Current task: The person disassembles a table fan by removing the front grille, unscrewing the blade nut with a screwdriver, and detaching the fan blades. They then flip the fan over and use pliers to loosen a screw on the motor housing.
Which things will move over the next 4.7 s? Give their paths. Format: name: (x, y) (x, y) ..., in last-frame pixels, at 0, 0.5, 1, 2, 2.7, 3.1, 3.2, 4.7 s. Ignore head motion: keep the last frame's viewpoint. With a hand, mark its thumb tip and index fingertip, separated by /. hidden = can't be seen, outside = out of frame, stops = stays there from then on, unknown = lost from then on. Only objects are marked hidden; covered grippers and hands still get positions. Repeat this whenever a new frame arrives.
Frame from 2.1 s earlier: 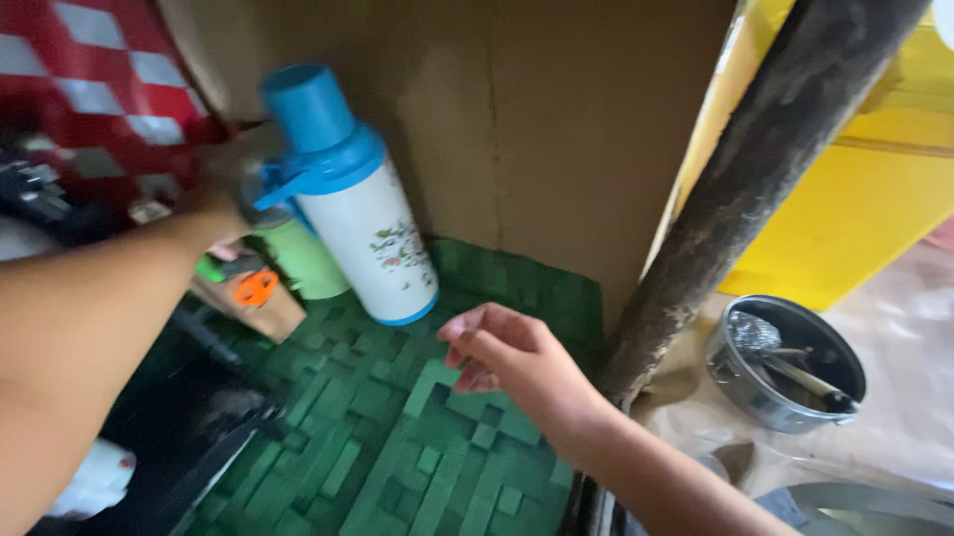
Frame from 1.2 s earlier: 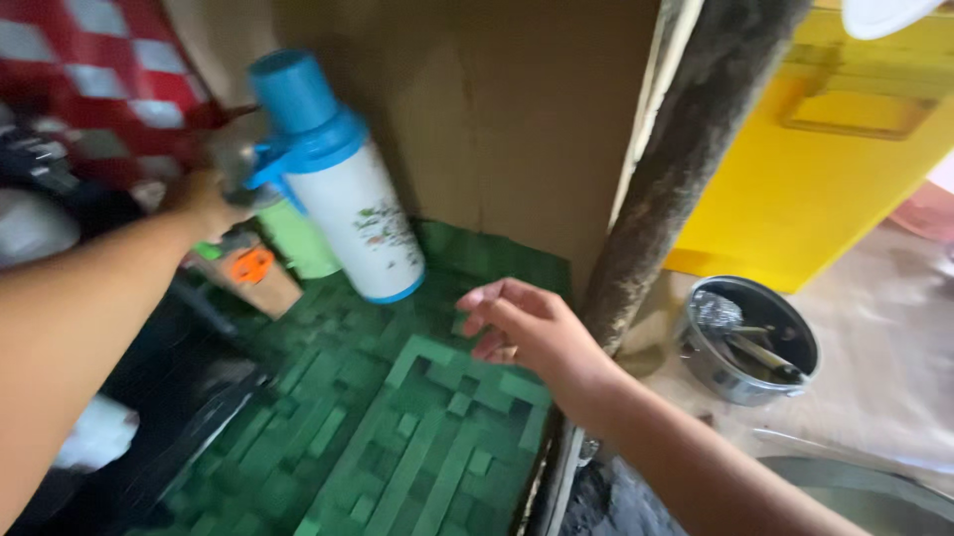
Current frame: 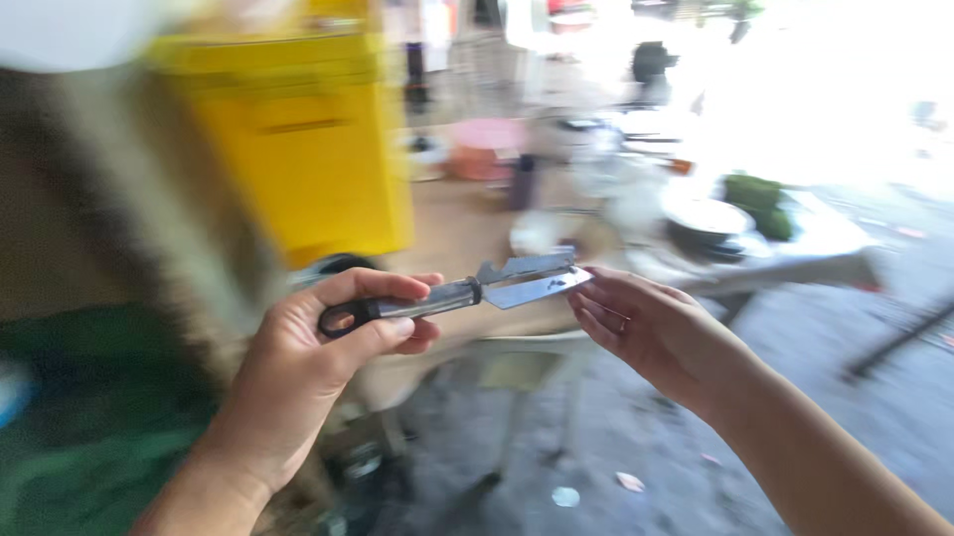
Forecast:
metal peeler with black-tipped handle: (465, 292) (927, 279) outside outside (734, 33) (707, 33) stops
left hand: (401, 325)/(423, 299) (928, 297)/(900, 276) outside outside (742, 40)/(732, 50) (715, 36)/(706, 48) (718, 31)/(709, 44) (709, 33)/(715, 38)
right hand: (615, 284)/(593, 280) outside outside outside outside/(765, 6) outside (700, 4)/(670, 8) (669, 21)/(659, 24)

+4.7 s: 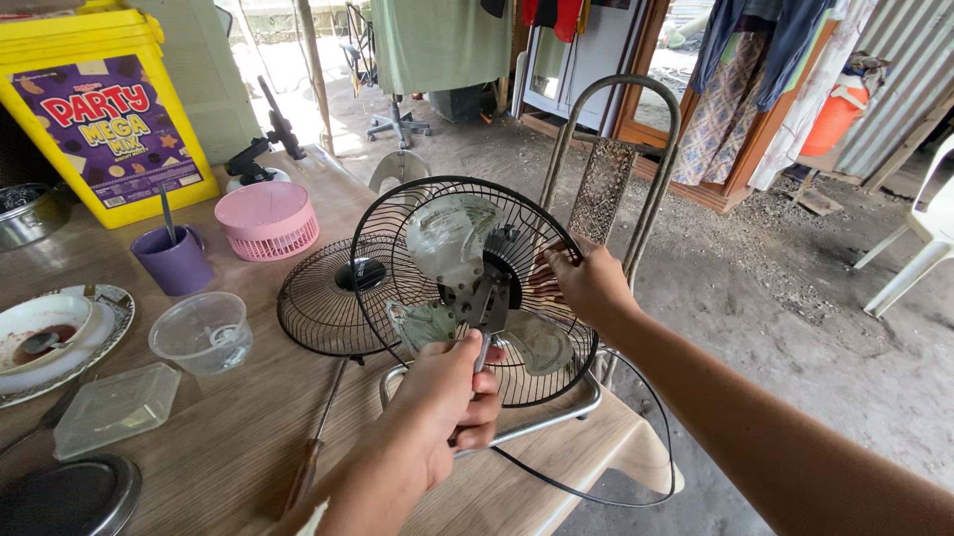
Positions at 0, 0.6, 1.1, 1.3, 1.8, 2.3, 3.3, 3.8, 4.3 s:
metal peeler with black-tipped handle: (481, 331) (483, 335) (491, 334) (478, 335) (479, 308) (491, 299) (505, 312) (468, 350) (381, 381)
left hand: (470, 332)/(492, 362) (468, 335)/(505, 352) (481, 337)/(503, 366) (490, 352)/(464, 359) (496, 322)/(476, 357) (513, 347)/(490, 354) (515, 325)/(517, 348) (459, 383)/(435, 395) (387, 407)/(363, 395)
right hand: (548, 255)/(550, 251) (543, 256)/(553, 243) (546, 255)/(547, 251) (547, 256)/(550, 251) (547, 263)/(571, 244) (546, 257)/(568, 239) (548, 257)/(550, 255) stops

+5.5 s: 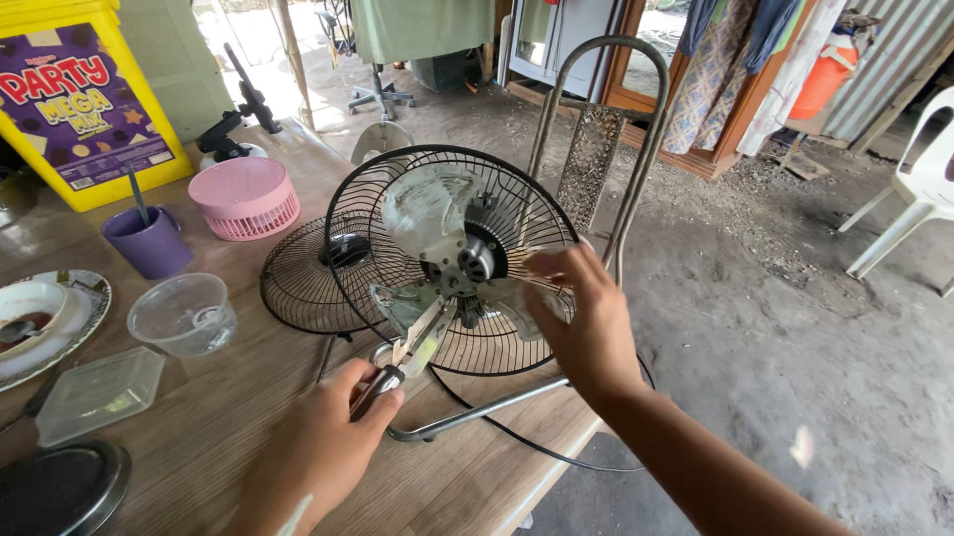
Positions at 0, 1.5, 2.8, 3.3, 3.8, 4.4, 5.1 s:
metal peeler with black-tipped handle: (402, 362) (354, 295) (359, 301) (365, 283) (365, 292) stops
black table fan with chrome stand: (471, 265) (452, 275) (453, 284) (457, 276) stops
three-blade metal fan propeller: (459, 274) (450, 285) (450, 300) (451, 295) (456, 287) (449, 283) (447, 284)
left hand: (403, 387)/(384, 393) (354, 320)/(346, 335) (350, 324)/(337, 300) (353, 302)/(341, 273) (357, 314)/(345, 289) stops
right hand: (524, 290)/(532, 267) (525, 190)/(502, 214) (533, 226)/(514, 251) (513, 223)/(500, 234) (507, 217)/(500, 231) (514, 221)/(509, 231) (498, 183)/(515, 178)

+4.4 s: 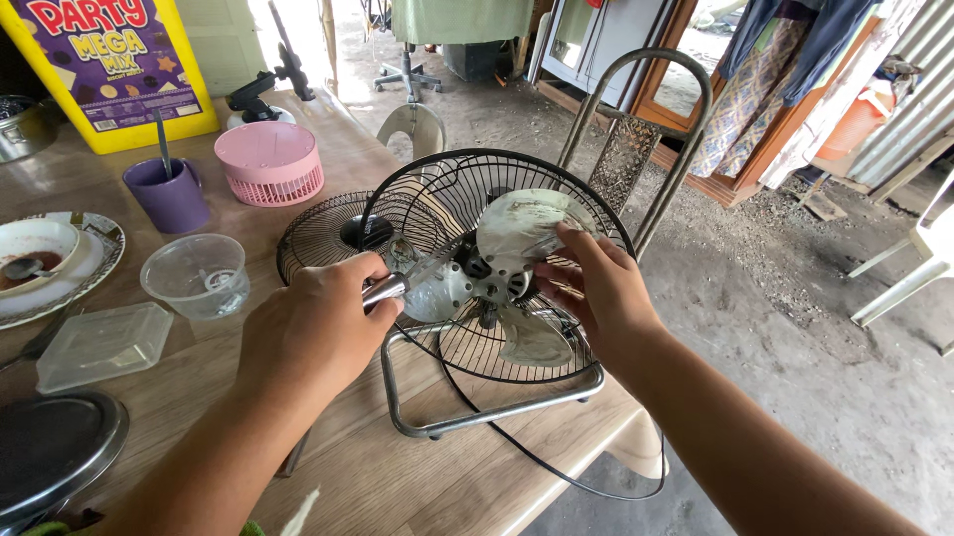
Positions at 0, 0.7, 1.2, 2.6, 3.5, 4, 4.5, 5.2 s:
metal peeler with black-tipped handle: (402, 281) (409, 283) (407, 287) (418, 298) (431, 296) (418, 293) (411, 288) (410, 279)
black table fan with chrome stand: (498, 271) (503, 274) (509, 270) (511, 268) stops
left hand: (395, 304)/(382, 282) (401, 305)/(388, 279) (403, 306)/(389, 288) (421, 313)/(406, 333) (436, 314)/(418, 323) (418, 292)/(409, 326) (407, 281)/(410, 318) (400, 266)/(392, 310)
right hand: (567, 230)/(557, 238) (563, 189)/(571, 184) (574, 188)/(590, 182) (579, 185)/(588, 187) (588, 188)/(591, 195) (588, 186)/(585, 194) stops

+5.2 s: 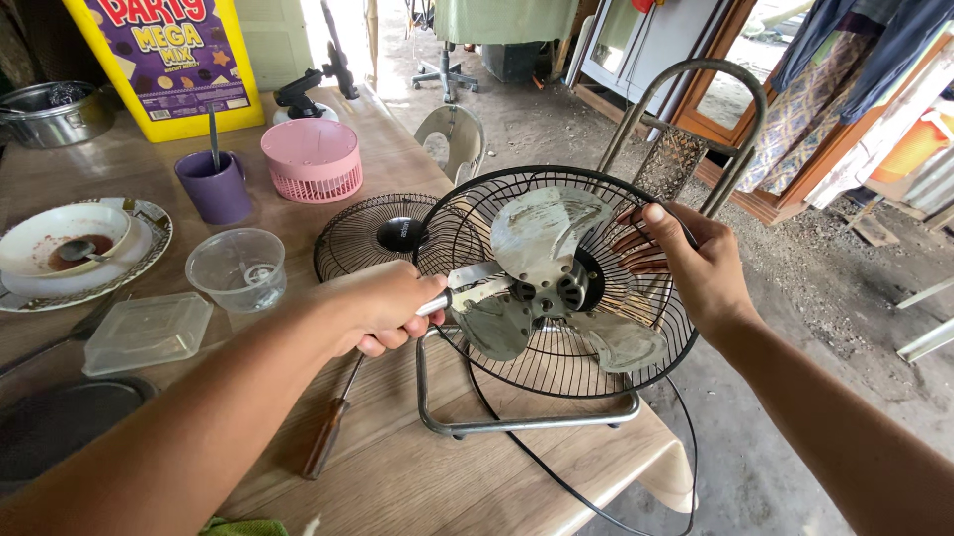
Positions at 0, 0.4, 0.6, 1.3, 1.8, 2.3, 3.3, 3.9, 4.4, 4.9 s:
metal peeler with black-tipped handle: (450, 295) (447, 284) (447, 282) (477, 324) (495, 318) (471, 293) (475, 258) (472, 278) (486, 261) (477, 254)
black table fan with chrome stand: (560, 286) (563, 286) (562, 288) (560, 282) (554, 286) (552, 294) (545, 286) stops
three-blade metal fan propeller: (547, 302) (547, 302) (547, 302) (547, 302) (547, 302) (542, 304) (529, 299) (526, 298) stops
left hand: (442, 281)/(430, 325) (439, 269)/(426, 308) (442, 267)/(427, 304) (469, 324)/(474, 349) (482, 310)/(489, 346) (466, 296)/(451, 326) (469, 264)/(436, 295) (476, 257)/(496, 291) (489, 269)/(464, 310) (442, 271)/(423, 261)
right hand: (650, 211)/(635, 225) (650, 210)/(641, 219) (650, 210)/(640, 217) (653, 205)/(650, 205) (549, 220)/(546, 171) (563, 256)/(560, 217) (577, 243)/(573, 222) (574, 243)/(569, 219) (555, 210)/(541, 201) (562, 220)/(553, 211)

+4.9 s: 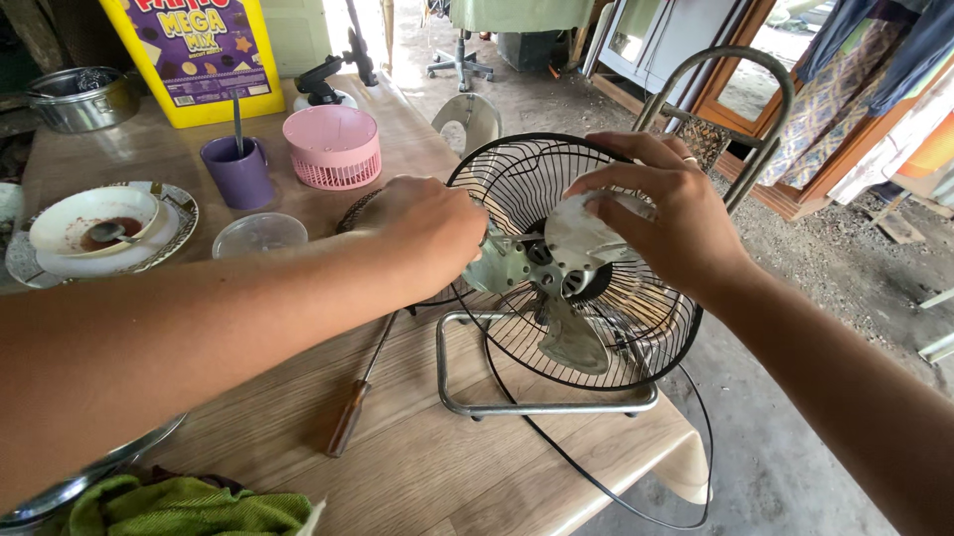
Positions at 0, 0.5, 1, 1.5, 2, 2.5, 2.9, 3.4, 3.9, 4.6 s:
metal peeler with black-tipped handle: (506, 238) (498, 231) (481, 258) (484, 249) (487, 241) (463, 257) (334, 347) (402, 395) (406, 419) hidden
black table fan with chrome stand: (566, 268) (567, 268) (570, 269) (573, 272) (571, 271) (570, 271) (572, 269) (572, 269) (574, 273) (594, 299)
three-blade metal fan propeller: (549, 278) (548, 280) (549, 281) (553, 283) (554, 281) (555, 283) (558, 284) (558, 279) (560, 283) (553, 314)
left hand: (468, 256)/(449, 246) (493, 240)/(460, 274) (488, 242)/(475, 283) (506, 270)/(483, 277) (488, 227)/(479, 239) (495, 235)/(457, 266) (337, 347)/(318, 371) (428, 377)/(416, 358) (577, 210)/(557, 190) (622, 358)/(643, 352)
right hand: (591, 206)/(582, 196) (588, 211)/(580, 198) (596, 218)/(584, 202) (600, 220)/(589, 204) (591, 216)/(578, 202) (598, 212)/(592, 176) (611, 337)/(611, 313) (603, 345)/(599, 342) (593, 384)/(599, 346) (593, 373)/(569, 373)

